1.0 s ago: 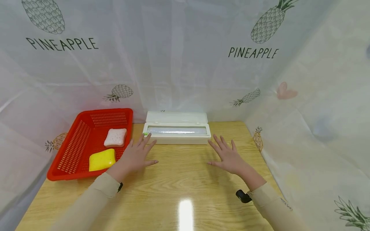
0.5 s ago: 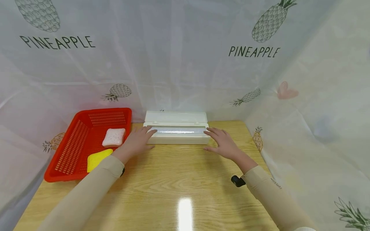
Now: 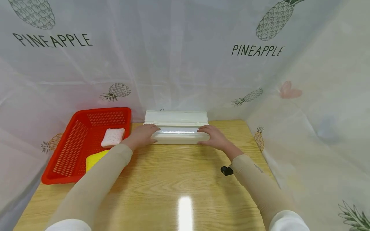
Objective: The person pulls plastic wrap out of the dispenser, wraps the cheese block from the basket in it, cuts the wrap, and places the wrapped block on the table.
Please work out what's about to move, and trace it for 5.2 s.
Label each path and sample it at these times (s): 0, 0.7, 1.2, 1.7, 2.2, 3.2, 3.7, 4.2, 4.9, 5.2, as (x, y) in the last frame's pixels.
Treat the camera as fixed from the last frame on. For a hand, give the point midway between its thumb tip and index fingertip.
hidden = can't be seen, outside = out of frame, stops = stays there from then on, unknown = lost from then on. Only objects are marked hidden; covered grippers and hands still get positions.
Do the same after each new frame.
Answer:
left hand: (157, 136) (160, 133) (155, 132) (152, 132) (152, 132) (151, 129) (151, 126) (151, 127) (153, 126) (154, 127)
right hand: (198, 138) (195, 134) (197, 132) (197, 131) (197, 132) (201, 129) (201, 125) stops

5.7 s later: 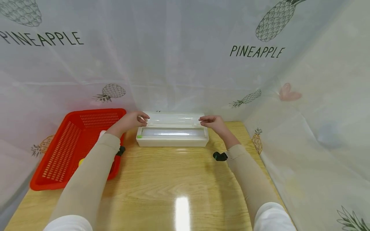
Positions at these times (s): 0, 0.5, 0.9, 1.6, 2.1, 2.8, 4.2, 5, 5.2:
clear plastic wrap: (173, 125) (174, 122) (174, 120) (175, 114) (175, 110) (176, 106) (176, 119) (173, 141) (172, 142)
left hand: (147, 123) (145, 117) (144, 111) (142, 102) (141, 96) (137, 85) (126, 103) (111, 140) (109, 144)
right hand: (202, 121) (204, 116) (207, 111) (211, 101) (215, 94) (220, 83) (234, 103) (241, 138) (241, 139)

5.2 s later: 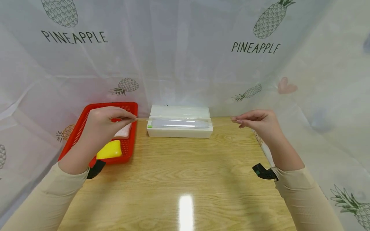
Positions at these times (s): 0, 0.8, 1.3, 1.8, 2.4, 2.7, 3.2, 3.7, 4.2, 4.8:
clear plastic wrap: (182, 121) (180, 142) (178, 156) (179, 159) (180, 160) stops
left hand: (133, 120) (134, 162) (140, 191) (144, 199) (145, 203) (145, 205) (144, 208) (144, 204) (148, 199) (146, 202)
right hand: (239, 120) (236, 159) (222, 181) (217, 188) (219, 195) (220, 200) (218, 203) (217, 205) stops

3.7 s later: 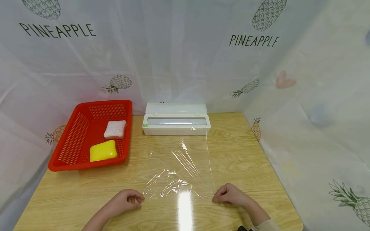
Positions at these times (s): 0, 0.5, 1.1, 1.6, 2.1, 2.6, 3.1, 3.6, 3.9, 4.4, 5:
left hand: (142, 207) (146, 201) (143, 204) (143, 205) (140, 210) (135, 197) (117, 155) (105, 155) (102, 159) (102, 157) (102, 151)
right hand: (216, 204) (216, 205) (215, 204) (216, 206) (216, 206) (215, 193) (194, 166) (177, 165) (174, 167) (173, 168) (171, 162)

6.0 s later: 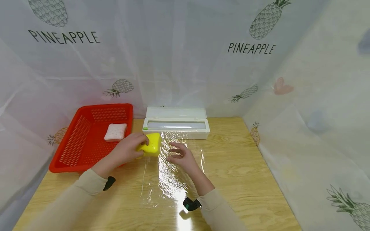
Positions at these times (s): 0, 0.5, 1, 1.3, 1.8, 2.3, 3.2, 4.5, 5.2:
yellow cheese block: (149, 144) (168, 151) (172, 153) (176, 161) (177, 171) stops
left hand: (143, 150) (165, 156) (164, 155) (167, 164) (169, 177) (169, 174) (146, 196) (142, 209) (140, 200)
right hand: (168, 153) (176, 155) (183, 159) (186, 166) (185, 177) (186, 174) (211, 191) (213, 205) (213, 192)

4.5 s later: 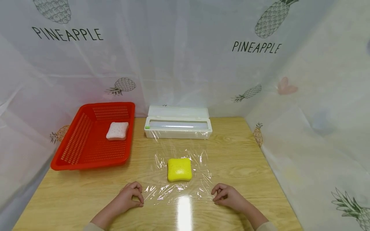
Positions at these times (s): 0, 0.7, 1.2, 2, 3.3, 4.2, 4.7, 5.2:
clear plastic wrap: (179, 166) (180, 164) (180, 162) (182, 160) stops
left hand: (143, 208) (141, 200) (141, 191) (145, 184) (151, 172) (151, 172) (151, 175) (152, 176)
right hand: (215, 206) (215, 193) (216, 186) (217, 178) (210, 170) (209, 171) (209, 173) (207, 174)

